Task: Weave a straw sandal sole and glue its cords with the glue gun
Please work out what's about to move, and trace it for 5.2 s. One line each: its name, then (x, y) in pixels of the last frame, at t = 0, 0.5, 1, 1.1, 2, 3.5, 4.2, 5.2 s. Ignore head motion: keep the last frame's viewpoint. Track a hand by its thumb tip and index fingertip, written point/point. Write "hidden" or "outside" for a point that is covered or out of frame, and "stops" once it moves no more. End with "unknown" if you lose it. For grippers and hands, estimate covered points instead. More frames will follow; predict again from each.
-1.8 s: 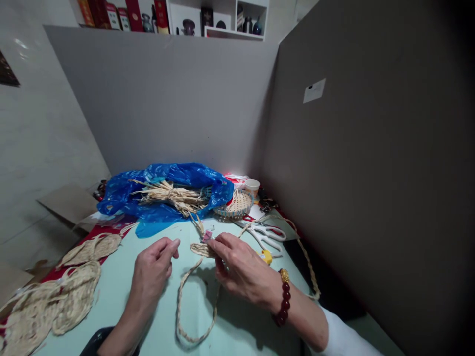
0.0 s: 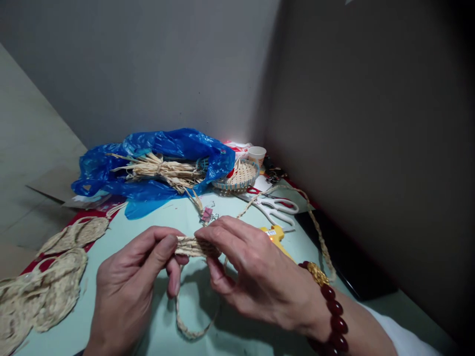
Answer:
small coiled straw sole with trailing braided cord: (193, 247) (192, 241) (191, 251) (192, 253) (196, 243) (194, 233) (216, 233) (217, 231)
left hand: (177, 236)/(181, 239) (186, 239)/(185, 223) (190, 248)/(183, 240) (191, 251)/(182, 244) (188, 235)/(190, 229) (187, 226)/(187, 247) (200, 239)/(202, 267) (214, 244)/(203, 264)
right hand: (213, 263)/(195, 253) (212, 257)/(196, 245) (215, 269)/(194, 255) (216, 270)/(195, 252) (222, 259)/(206, 253) (207, 248)/(193, 228) (204, 238)/(211, 251) (204, 236)/(215, 249)

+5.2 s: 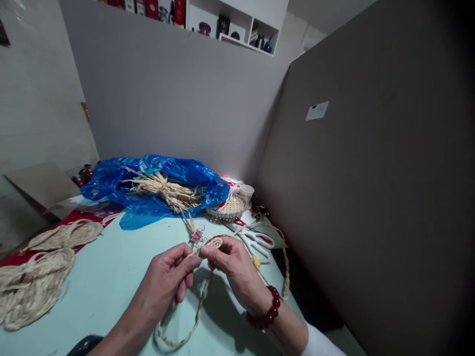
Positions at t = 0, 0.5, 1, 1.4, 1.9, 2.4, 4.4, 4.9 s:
small coiled straw sole with trailing braided cord: (211, 245) (210, 241) (208, 244) (213, 247) (211, 246) (207, 247) (201, 283) (197, 285)
yellow glue gun: (254, 262) (254, 262) (254, 262) (254, 262) (254, 262) (254, 262) (254, 262) (245, 272)
left hand: (207, 254)/(194, 272) (195, 244)/(193, 249) (199, 251)/(194, 258) (202, 255)/(197, 264) (202, 250)/(197, 258) (195, 246)/(194, 244) (201, 266)/(199, 270) (197, 263)/(196, 263)
right hand: (201, 247)/(206, 260) (208, 237)/(210, 248) (202, 247)/(203, 253) (203, 251)/(205, 263) (201, 254)/(202, 259) (197, 258)/(198, 256) (195, 172)/(182, 181) (247, 284)/(256, 283)

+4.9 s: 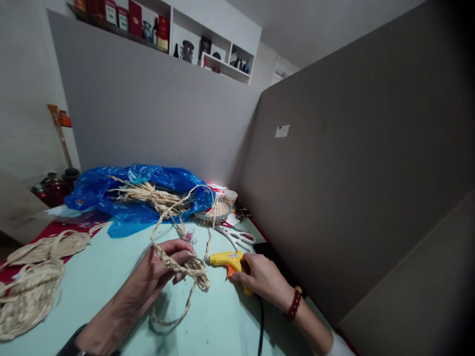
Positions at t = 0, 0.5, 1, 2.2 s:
small coiled straw sole with trailing braided cord: (195, 269) (190, 254) (194, 259) (221, 286)
yellow glue gun: (232, 263) (234, 226) (241, 222) (251, 223)
left hand: (195, 251)/(193, 253) (188, 240)/(187, 248) (192, 248)/(188, 253) (209, 273)/(216, 263)
right hand: (234, 273)/(241, 272) (239, 241)/(239, 247) (211, 248)/(208, 244) (210, 239)/(210, 244)

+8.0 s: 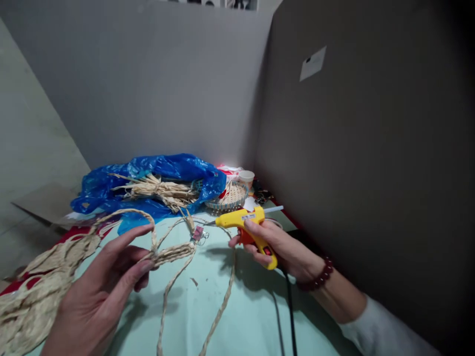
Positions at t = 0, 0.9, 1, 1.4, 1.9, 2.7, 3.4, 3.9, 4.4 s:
small coiled straw sole with trailing braided cord: (172, 254) (184, 268) (192, 285) (201, 317) (198, 310) (191, 316) (186, 303) (187, 298) (187, 289)
yellow glue gun: (246, 225) (253, 246) (254, 240) stops
left hand: (151, 255)/(148, 228) (171, 269)/(176, 277) (176, 278)/(180, 288) (186, 300)/(188, 306) (190, 290)/(188, 309) (187, 290)/(181, 315) (178, 281)/(179, 295) (179, 279)/(179, 291) (179, 274)/(182, 279)
right hand: (243, 220)/(240, 240) (256, 248)/(261, 256) (246, 249)/(255, 268) (191, 266)/(188, 271) (221, 277)/(205, 286) (227, 318)/(197, 318) (216, 309)/(202, 306) (228, 322)/(203, 318) (219, 319)/(202, 313)

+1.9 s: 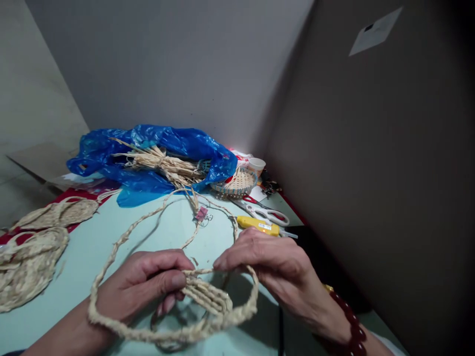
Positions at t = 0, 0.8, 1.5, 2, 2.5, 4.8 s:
small coiled straw sole with trailing braided cord: (206, 296) (200, 302) (193, 286) (194, 280) (195, 272) (203, 284)
left hand: (197, 273)/(191, 290) (195, 273)/(184, 295) (184, 260)/(182, 274) (185, 258)/(182, 270) (186, 254)/(186, 258) (193, 266)/(195, 264)
right hand: (240, 266)/(218, 272) (251, 316)/(211, 308) (234, 300)/(215, 294) (248, 317)/(215, 307) (239, 314)/(214, 301) (215, 298)/(213, 279)

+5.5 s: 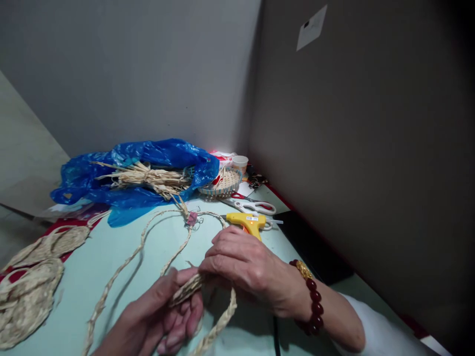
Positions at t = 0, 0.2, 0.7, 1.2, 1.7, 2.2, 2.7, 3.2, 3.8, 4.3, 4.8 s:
small coiled straw sole with trailing braided cord: (190, 287) (190, 282) (196, 264) (178, 253) (164, 264) (162, 275) (170, 266) (169, 253) (174, 260) (172, 256) (183, 261)
left hand: (183, 263)/(203, 298) (169, 253)/(191, 261) (155, 242)/(157, 238) (158, 249)/(153, 277) (172, 257)/(181, 263) (166, 273)/(182, 247) (175, 262)/(190, 246) (172, 265)/(180, 275) (181, 273)/(182, 289) (178, 263)/(179, 288) (187, 265)/(178, 301)
right hand: (208, 274)/(201, 273) (207, 280)/(200, 267) (209, 258)/(207, 260) (182, 226)/(201, 248) (171, 226)/(171, 240) (165, 263)/(148, 255) (165, 256)/(153, 264) (155, 277)/(153, 276) (168, 261)/(161, 248) (176, 253)/(168, 226) (176, 243)/(191, 240)

